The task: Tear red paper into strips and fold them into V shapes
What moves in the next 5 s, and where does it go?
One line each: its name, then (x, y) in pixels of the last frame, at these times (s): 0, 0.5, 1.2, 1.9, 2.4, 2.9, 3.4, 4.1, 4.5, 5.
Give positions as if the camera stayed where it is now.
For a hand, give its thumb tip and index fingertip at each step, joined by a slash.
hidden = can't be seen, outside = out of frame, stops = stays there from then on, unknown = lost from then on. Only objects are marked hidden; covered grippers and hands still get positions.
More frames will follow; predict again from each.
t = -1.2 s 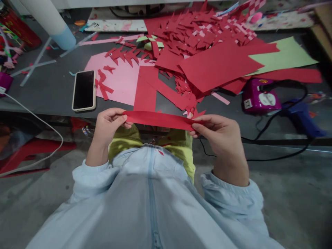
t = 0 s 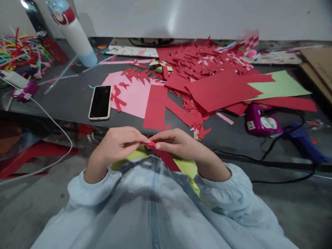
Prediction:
red paper strip: (163, 154) (151, 142) (151, 137) (155, 149) (156, 156) (155, 157) (155, 152) (151, 142) (145, 134) (143, 129)
left hand: (138, 141)/(151, 145) (138, 134)/(144, 125) (140, 128)/(136, 122) (140, 129)/(136, 122) (146, 133)/(141, 134) (134, 117)/(140, 126) (144, 126)/(140, 132) (151, 132)/(145, 133) (141, 120)/(136, 123) (133, 114)/(128, 116)
right hand: (152, 146)/(146, 147) (143, 142)/(148, 141) (143, 135)/(144, 137) (143, 135)/(141, 138) (143, 137)/(145, 143) (144, 135)/(146, 143) (144, 138)/(143, 142) (144, 138)/(145, 142) (150, 142)/(150, 147) (164, 153)/(164, 157)

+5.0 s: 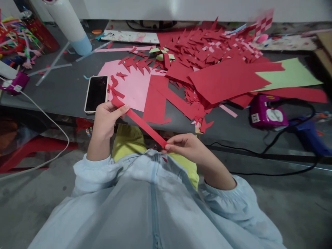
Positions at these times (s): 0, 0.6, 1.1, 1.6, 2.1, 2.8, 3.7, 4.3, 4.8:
red paper strip: (141, 123) (166, 151) (164, 157) (149, 134) (149, 123) (148, 128) (149, 128) (149, 135) (164, 142)
left hand: (130, 107)/(125, 109) (155, 122)/(147, 126) (159, 133)/(152, 135) (137, 115)/(133, 117) (116, 95)/(120, 106) (136, 108)/(132, 121) (140, 113)/(135, 123) (156, 126)/(150, 126) (164, 125)/(159, 127)
right hand: (163, 147)/(164, 152) (152, 140)/(153, 146) (151, 142)/(152, 148) (155, 144)/(157, 152) (167, 146)/(172, 154) (164, 148)/(166, 157) (163, 149)/(165, 158) (165, 134)/(158, 135) (163, 127)/(163, 125)

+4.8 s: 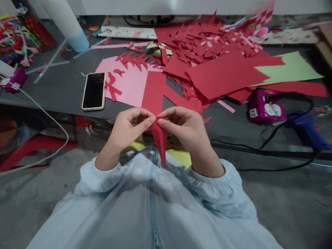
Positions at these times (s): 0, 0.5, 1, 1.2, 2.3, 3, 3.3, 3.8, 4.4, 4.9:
red paper strip: (159, 137) (164, 148) (162, 143) (158, 143) (155, 140) (154, 139) (156, 143) (160, 140) (159, 135) (154, 136)
left hand: (159, 120)/(154, 122) (161, 119)/(155, 124) (161, 119)/(154, 121) (159, 119)/(153, 121) (154, 116)/(149, 117) (154, 118)/(149, 122) (154, 116)/(148, 121) (156, 118)/(149, 122) (159, 123)/(152, 126) (159, 124)/(152, 127)

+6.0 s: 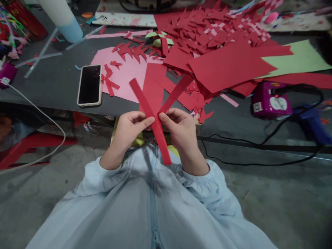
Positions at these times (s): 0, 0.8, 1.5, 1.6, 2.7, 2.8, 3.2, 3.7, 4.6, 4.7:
red paper strip: (156, 123) (156, 120) (152, 120) (154, 115) (151, 110) (149, 110) (149, 108) (137, 99) (155, 110) (157, 112)
red paper strip: hidden hidden hidden hidden hidden hidden hidden (162, 106) (169, 95) (169, 95)
left hand: (158, 118)/(150, 122) (161, 121)/(153, 122) (155, 118)/(148, 119) (158, 121)/(149, 120) (158, 120)/(150, 121) (159, 123)/(151, 125) (157, 124)/(150, 124) (147, 112)/(142, 114) (167, 130)/(162, 128) (170, 131)/(164, 128)
right hand: (158, 115)/(163, 118) (159, 116)/(163, 117) (155, 121)/(159, 124) (155, 121)/(158, 123) (161, 116)/(166, 121) (160, 117)/(165, 120) (154, 123)/(159, 123) (165, 117)/(169, 117) (175, 130)/(175, 117) (169, 138)/(166, 124)

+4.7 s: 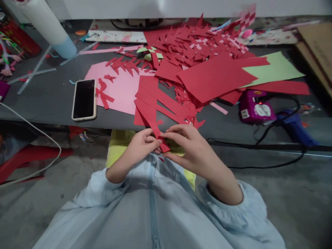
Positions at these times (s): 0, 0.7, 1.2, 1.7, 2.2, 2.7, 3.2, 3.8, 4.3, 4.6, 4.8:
red paper strip: (152, 124) (155, 132) (160, 139) (179, 120) (171, 117) (165, 120) (166, 136) (163, 131) stops
left hand: (166, 143)/(160, 140) (152, 122)/(149, 119) (151, 128)/(151, 115) (156, 136)/(155, 145) (157, 131)/(163, 136) (165, 133)/(166, 137) (164, 143)/(162, 146) (158, 134)/(153, 134) (155, 132)/(153, 135) (154, 131)/(152, 134) (152, 130)/(149, 132)
right hand: (166, 150)/(162, 137) (175, 150)/(173, 151) (184, 135)/(186, 132) (205, 107)/(214, 101) (193, 117)/(194, 117) (162, 139)/(158, 136) (166, 136)/(166, 131) (168, 127)/(172, 129) (167, 128)/(172, 130) (168, 128)/(171, 129) (171, 127)/(173, 125)

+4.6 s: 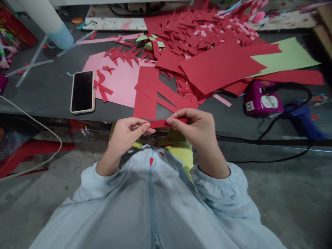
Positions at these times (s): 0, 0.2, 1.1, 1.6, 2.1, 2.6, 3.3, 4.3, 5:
red paper strip: (161, 124) (160, 122) (129, 102) (114, 93) stops
red paper strip: (161, 101) (161, 101) (161, 101) (155, 99) (144, 110) (151, 135) (146, 150) (149, 137) (156, 125)
left hand: (152, 124)/(150, 126) (150, 122)/(148, 125) (120, 105)/(120, 108) (113, 98)/(111, 91) (146, 131)/(148, 135) (151, 122)/(151, 131) (153, 139)/(153, 130) (154, 132)/(145, 113) (150, 128)/(145, 127)
right hand: (167, 121)/(170, 122) (170, 119)/(173, 117) (179, 108)/(177, 107) (174, 111)/(174, 113) (167, 132)/(165, 121) (170, 151)/(166, 153) (165, 144)/(159, 146) (153, 135)/(156, 126) (165, 118)/(169, 121)

